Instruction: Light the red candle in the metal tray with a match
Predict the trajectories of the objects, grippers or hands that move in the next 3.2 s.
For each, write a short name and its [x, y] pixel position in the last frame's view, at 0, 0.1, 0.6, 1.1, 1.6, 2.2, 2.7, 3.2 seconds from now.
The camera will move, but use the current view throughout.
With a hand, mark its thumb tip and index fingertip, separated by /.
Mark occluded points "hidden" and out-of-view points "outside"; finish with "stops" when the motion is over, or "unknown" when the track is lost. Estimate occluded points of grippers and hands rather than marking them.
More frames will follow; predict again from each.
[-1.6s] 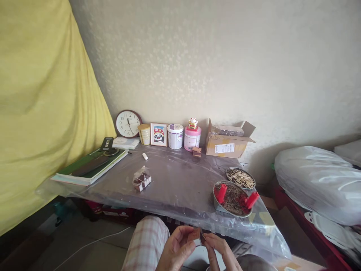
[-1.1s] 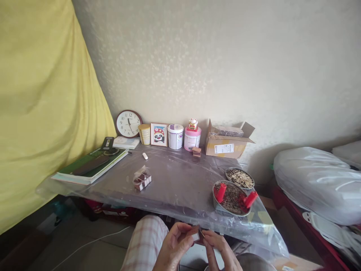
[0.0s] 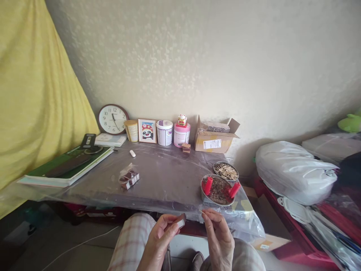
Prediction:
first wooden matchstick: [201, 212] [194, 217] [190, 221] [197, 217] [198, 217] [199, 217] [192, 234] [203, 212]
right hand: [204, 219]/[204, 218] [199, 224]/[197, 223] [198, 222]/[193, 222] [201, 223]/[200, 223] [195, 225]/[189, 223] [203, 222]/[203, 223] [194, 236]/[191, 235] [200, 218]/[201, 222]

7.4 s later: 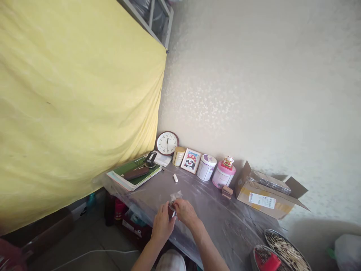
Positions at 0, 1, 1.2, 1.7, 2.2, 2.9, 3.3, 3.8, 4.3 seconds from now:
red printed matchbox: hidden hidden hidden [173, 207] [192, 203] outside outside outside outside
right hand: [173, 205]/[174, 208] [173, 208]/[176, 208] [173, 209]/[176, 209] [173, 206]/[177, 208] [197, 204]/[195, 206] outside outside outside outside

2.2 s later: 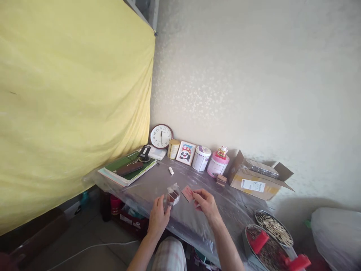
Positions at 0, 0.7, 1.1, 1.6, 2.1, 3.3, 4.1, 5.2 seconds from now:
red printed matchbox: [188, 193] [223, 268] outside outside outside outside outside outside
left hand: [168, 206]/[166, 196] [217, 269]/[215, 246] outside/[229, 257] outside/[225, 252] [221, 265]/[224, 249] [223, 270]/outside outside [215, 262]/[223, 265]
right hand: [193, 194]/[191, 195] outside/[227, 269] outside outside outside outside outside outside

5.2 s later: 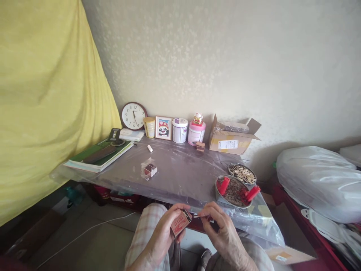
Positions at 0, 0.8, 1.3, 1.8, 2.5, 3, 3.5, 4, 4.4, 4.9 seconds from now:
red printed matchbox: [180, 223] [190, 226] [200, 224] [207, 204] [217, 198] [218, 199] [215, 198] [213, 198] [211, 198] [209, 196]
second wooden matchstick: [197, 217] hidden hidden [220, 207] [225, 198] [227, 198] [222, 197] [220, 197] [222, 198] [229, 194]
left hand: [181, 209]/[189, 209] [190, 210]/[193, 212] [199, 207]/[201, 216] [208, 197]/[211, 196] [217, 198]/[217, 193] [218, 197]/[218, 197] [214, 198]/[214, 195] [212, 200]/[211, 195] [209, 197]/[210, 195] [208, 196]/[209, 195]
right hand: [204, 217]/[199, 219] [204, 235]/[196, 238] [210, 238]/[206, 239] [226, 216]/[224, 214] [231, 207]/[229, 204] [230, 209]/[228, 204] [226, 208]/[224, 202] [223, 208]/[222, 203] [228, 207]/[225, 203] [233, 201]/[231, 199]

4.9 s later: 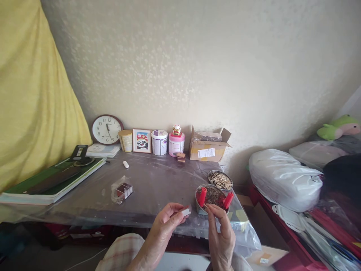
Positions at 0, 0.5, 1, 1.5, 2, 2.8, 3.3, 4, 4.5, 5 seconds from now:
red printed matchbox: [184, 212] [184, 213] [181, 211] [177, 205] [173, 205] [174, 205] [175, 205] [175, 205] [175, 205] [178, 206]
second wooden matchstick: [205, 205] [202, 212] [206, 206] [214, 201] [211, 196] [208, 192] [208, 192] [208, 192] [212, 192] [244, 193]
left hand: [183, 212]/[185, 211] [183, 213]/[185, 211] [179, 210]/[182, 209] [173, 204]/[177, 204] [169, 202]/[174, 203] [170, 202]/[175, 204] [172, 203]/[175, 205] [172, 202]/[175, 204] [172, 203]/[175, 205] [174, 204]/[177, 206]
right hand: [209, 212]/[207, 210] [204, 223]/[202, 220] [210, 211]/[209, 212] [219, 206]/[218, 205] [216, 200]/[216, 201] [212, 195]/[212, 197] unknown

